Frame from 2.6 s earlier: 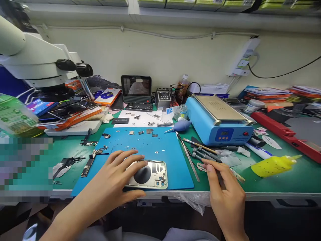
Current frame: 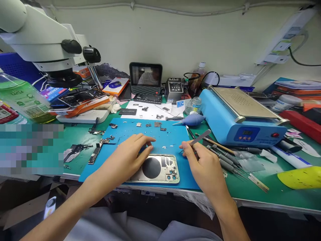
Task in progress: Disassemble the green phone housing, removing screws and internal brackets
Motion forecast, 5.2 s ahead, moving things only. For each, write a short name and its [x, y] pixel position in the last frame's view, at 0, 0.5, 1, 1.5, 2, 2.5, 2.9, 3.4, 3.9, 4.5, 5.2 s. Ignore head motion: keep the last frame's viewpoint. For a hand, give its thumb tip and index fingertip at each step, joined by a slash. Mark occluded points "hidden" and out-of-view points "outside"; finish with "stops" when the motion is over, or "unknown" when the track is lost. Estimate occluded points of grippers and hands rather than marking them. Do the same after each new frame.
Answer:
pale green phone housing: [152, 169] [156, 158] [142, 149] [144, 149] [155, 164] stops
metal tweezers: [196, 141] [199, 139] [200, 138] [200, 138] [199, 139] [203, 139] [201, 139] [200, 140] [201, 141] [199, 141] [213, 146]
left hand: [154, 149]/[157, 145] [141, 164]/[157, 155] [129, 130]/[159, 139] [133, 134]/[155, 141] [154, 175]/[159, 149] [158, 153]/[159, 149] [159, 146]/[159, 151] [154, 144]/[154, 147] [157, 142]/[158, 145] [167, 147]/[166, 152] [162, 143]/[162, 144]
right hand: [184, 141]/[183, 150] [188, 139]/[182, 148] [184, 140]/[182, 147] [186, 140]/[182, 148] [187, 140]/[182, 149] [191, 138]/[183, 148] [189, 139]/[183, 150] [188, 139]/[182, 149] [188, 141]/[181, 148] [186, 141]/[180, 150] [192, 144]/[181, 149]

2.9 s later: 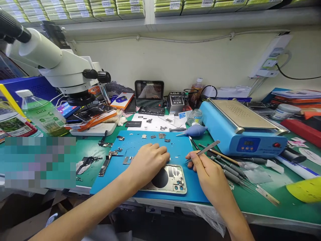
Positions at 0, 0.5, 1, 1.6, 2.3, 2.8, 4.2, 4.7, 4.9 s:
metal tweezers: [203, 151] [203, 152] [203, 152] [202, 153] [214, 157] [192, 158] [171, 142] stops
left hand: [164, 158]/[164, 163] [159, 155]/[159, 159] [162, 154]/[162, 157] [172, 159]/[170, 164] [167, 155]/[167, 156] [165, 156]/[161, 153] [158, 157]/[162, 164] stops
right hand: [192, 150]/[187, 161] [191, 151]/[186, 161] [191, 152]/[185, 160] [189, 153]/[184, 162] [194, 156]/[185, 161] [175, 157]/[168, 162] [164, 150]/[166, 164] stops

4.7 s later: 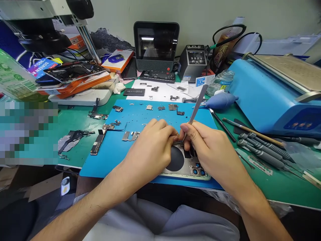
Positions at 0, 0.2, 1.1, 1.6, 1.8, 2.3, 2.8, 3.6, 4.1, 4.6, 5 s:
metal tweezers: [195, 112] [196, 111] [195, 111] [197, 112] [201, 113] [213, 118] [211, 119] [212, 118] [246, 115] [249, 116] [253, 117]
left hand: [172, 135]/[175, 144] [172, 135]/[175, 143] [172, 134]/[175, 144] [177, 141]/[178, 143] [176, 142]/[178, 143] [175, 141]/[179, 144] [175, 142]/[178, 143] [176, 141]/[179, 143] [175, 140]/[178, 144] [181, 131]/[184, 133] [185, 132]/[185, 139]
right hand: [182, 123]/[185, 143] [183, 125]/[186, 145] [182, 124]/[185, 143] [184, 123]/[187, 144] [186, 124]/[186, 143] [192, 127]/[188, 146] [192, 127]/[187, 145] [194, 126]/[190, 145] [226, 110]/[201, 128] [244, 110]/[204, 129] [245, 111]/[208, 128]

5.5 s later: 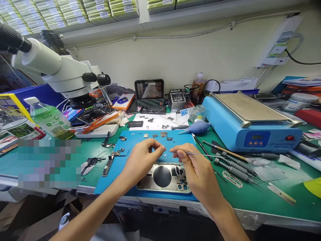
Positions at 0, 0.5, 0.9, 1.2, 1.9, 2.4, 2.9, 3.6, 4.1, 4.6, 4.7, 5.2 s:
metal tweezers: [196, 154] [189, 151] [193, 141] [182, 140] [177, 141] [177, 140] [178, 140] [180, 141] [180, 140] [182, 141] stops
left hand: [164, 146]/[163, 153] [165, 149]/[163, 156] [166, 152]/[167, 158] [165, 158]/[170, 161] [165, 158]/[168, 163] [166, 159]/[169, 163] [169, 163]/[169, 163] stops
right hand: [178, 150]/[169, 153] [174, 149]/[166, 154] [179, 145]/[174, 156] [174, 146]/[174, 162] [170, 147]/[171, 163] [171, 147]/[173, 163] [171, 146]/[173, 163] [172, 147]/[173, 162] [172, 148]/[174, 163] stops

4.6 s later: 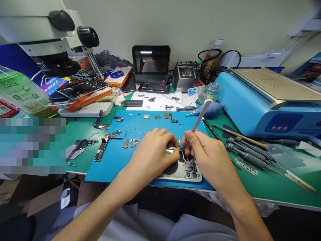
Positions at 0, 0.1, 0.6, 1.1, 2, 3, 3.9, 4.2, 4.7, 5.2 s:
metal tweezers: [198, 123] [197, 122] [198, 123] [199, 123] [230, 123] [224, 125] [208, 124] [212, 124] [196, 133] [194, 140]
left hand: [175, 147]/[176, 150] [175, 147]/[177, 150] [175, 146]/[176, 149] [175, 147]/[175, 150] [171, 138]/[172, 141] [170, 133]/[166, 135] [164, 141]/[166, 142] [165, 137]/[169, 138] [162, 140]/[170, 146] [161, 141]/[170, 146]
right hand: [185, 131]/[185, 148] [184, 131]/[185, 148] [185, 131]/[186, 149] [185, 132]/[185, 148] [235, 127]/[238, 101] [197, 125]/[200, 120] [186, 130]/[186, 134] [188, 131]/[187, 134] [179, 143]/[177, 144] [178, 146]/[174, 145]

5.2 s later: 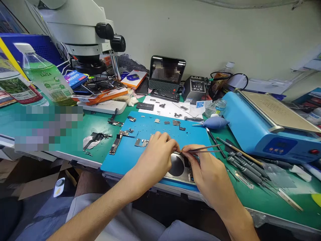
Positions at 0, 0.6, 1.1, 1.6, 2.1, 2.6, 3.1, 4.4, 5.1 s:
pale green phone housing: [176, 166] [176, 167] [181, 170] stops
metal tweezers: [202, 149] [203, 146] [216, 142] [206, 150] [226, 147] [241, 149] [241, 150] [225, 151] [224, 147]
left hand: [169, 146]/[176, 151] [170, 146]/[176, 151] [181, 163]/[182, 158] [178, 174]/[182, 159] [179, 160]/[181, 156] [185, 148]/[185, 152] [195, 139]/[188, 144] [183, 152]/[184, 145] [176, 149]/[184, 148]
right hand: [187, 153]/[183, 152] [186, 151]/[183, 151] [193, 146]/[193, 147] [191, 152]/[187, 154] [203, 148]/[201, 150] [219, 145]/[214, 146] [216, 146]/[212, 146] [199, 147]/[192, 149] [201, 149]/[197, 149]

